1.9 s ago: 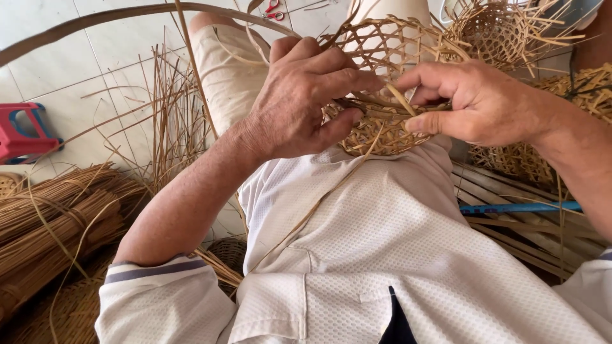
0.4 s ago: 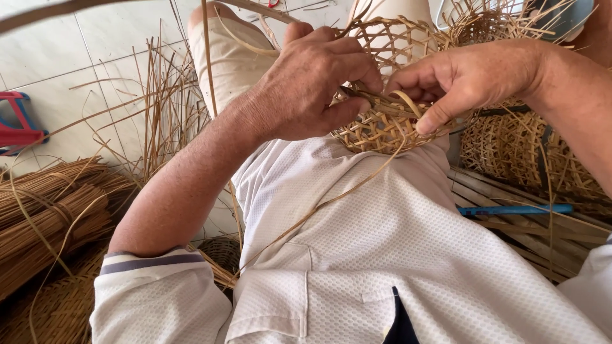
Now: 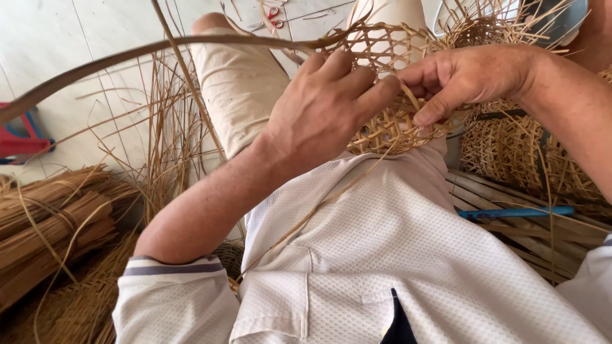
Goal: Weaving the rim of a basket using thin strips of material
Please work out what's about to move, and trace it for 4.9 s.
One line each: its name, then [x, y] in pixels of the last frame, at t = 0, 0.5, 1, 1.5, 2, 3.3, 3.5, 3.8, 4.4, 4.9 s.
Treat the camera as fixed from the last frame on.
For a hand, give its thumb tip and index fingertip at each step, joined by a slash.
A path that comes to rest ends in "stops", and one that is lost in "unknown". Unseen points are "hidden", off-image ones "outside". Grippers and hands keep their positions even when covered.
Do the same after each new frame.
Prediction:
open-weave bamboo basket: [392, 81] [385, 84] [383, 80] [391, 82] [392, 76] [406, 74] [405, 71] [403, 72] [398, 80] [408, 80]
thin pale binding strip: [337, 194] [328, 192] [320, 209] [285, 190] [283, 162] [301, 189] [294, 182] [319, 206] [262, 178] [236, 154]
left hand: [372, 96]/[387, 80] [385, 131]/[382, 118] [391, 177]/[391, 154] [385, 157]/[375, 167] [385, 130]/[379, 135] [395, 173]/[381, 167] [394, 166]/[383, 165] [399, 187]/[390, 169] [373, 150]/[380, 163] [377, 73]/[380, 101]
right hand: [426, 127]/[397, 117] [414, 124]/[372, 104] [407, 126]/[378, 101] [391, 127]/[378, 113] [426, 116]/[396, 88] [401, 120]/[382, 107] [402, 124]/[389, 103] [400, 117]/[392, 105] [395, 121]/[399, 126] [415, 138]/[379, 94]

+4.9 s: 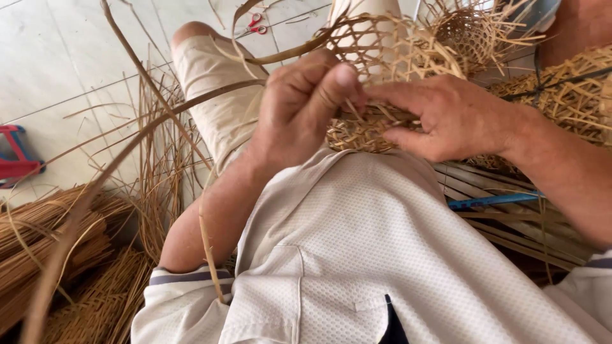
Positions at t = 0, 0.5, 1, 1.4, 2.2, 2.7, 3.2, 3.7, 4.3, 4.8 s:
open-weave bamboo basket: [387, 78] [379, 77] [367, 74] [369, 76] [371, 66] [366, 62] [365, 70] [383, 72] [370, 73] [366, 52]
thin pale binding strip: [215, 167] [230, 126] [211, 150] [214, 152] [223, 151] [276, 216] [315, 235] [275, 209] [291, 215] [345, 183]
left hand: [349, 76]/[356, 103] [327, 56]/[337, 81] [327, 100]/[337, 116] [330, 114]/[340, 126] [350, 107]/[356, 121] [362, 196]/[363, 185] [363, 182]/[356, 197] [338, 169]/[345, 185] [347, 165]/[347, 172] [390, 98]/[368, 119]
right hand: [398, 136]/[359, 94] [394, 119]/[369, 94] [411, 128]/[391, 105] [435, 127]/[398, 105] [400, 113]/[352, 95] [377, 146]/[359, 113] [368, 121]/[376, 119] [401, 127]/[379, 129] [373, 127]/[374, 127] [374, 124]/[389, 114]

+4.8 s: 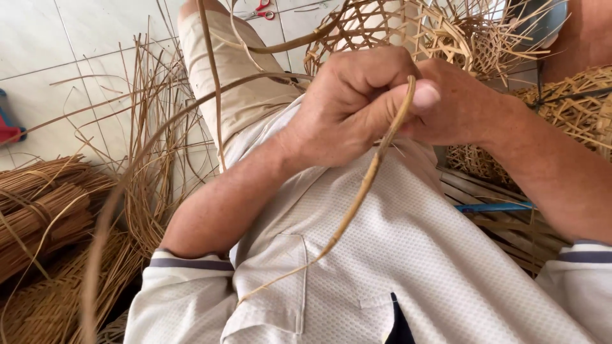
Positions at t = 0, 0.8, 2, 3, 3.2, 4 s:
open-weave bamboo basket: [387, 53] [380, 63] [379, 63] [376, 58] [379, 57] [380, 50]
thin pale binding strip: [368, 180] [264, 153] [322, 219] [215, 80] [222, 98] [378, 200]
left hand: [427, 98]/[396, 118] [384, 129]/[392, 167] [359, 165]/[358, 169] outside [312, 10]/outside [240, 127]/[237, 109]
right hand: [387, 125]/[404, 116] [365, 114]/[384, 119] [370, 108]/[348, 89] [381, 91]/[372, 78] [376, 92]/[374, 85] [387, 108]/[383, 97]

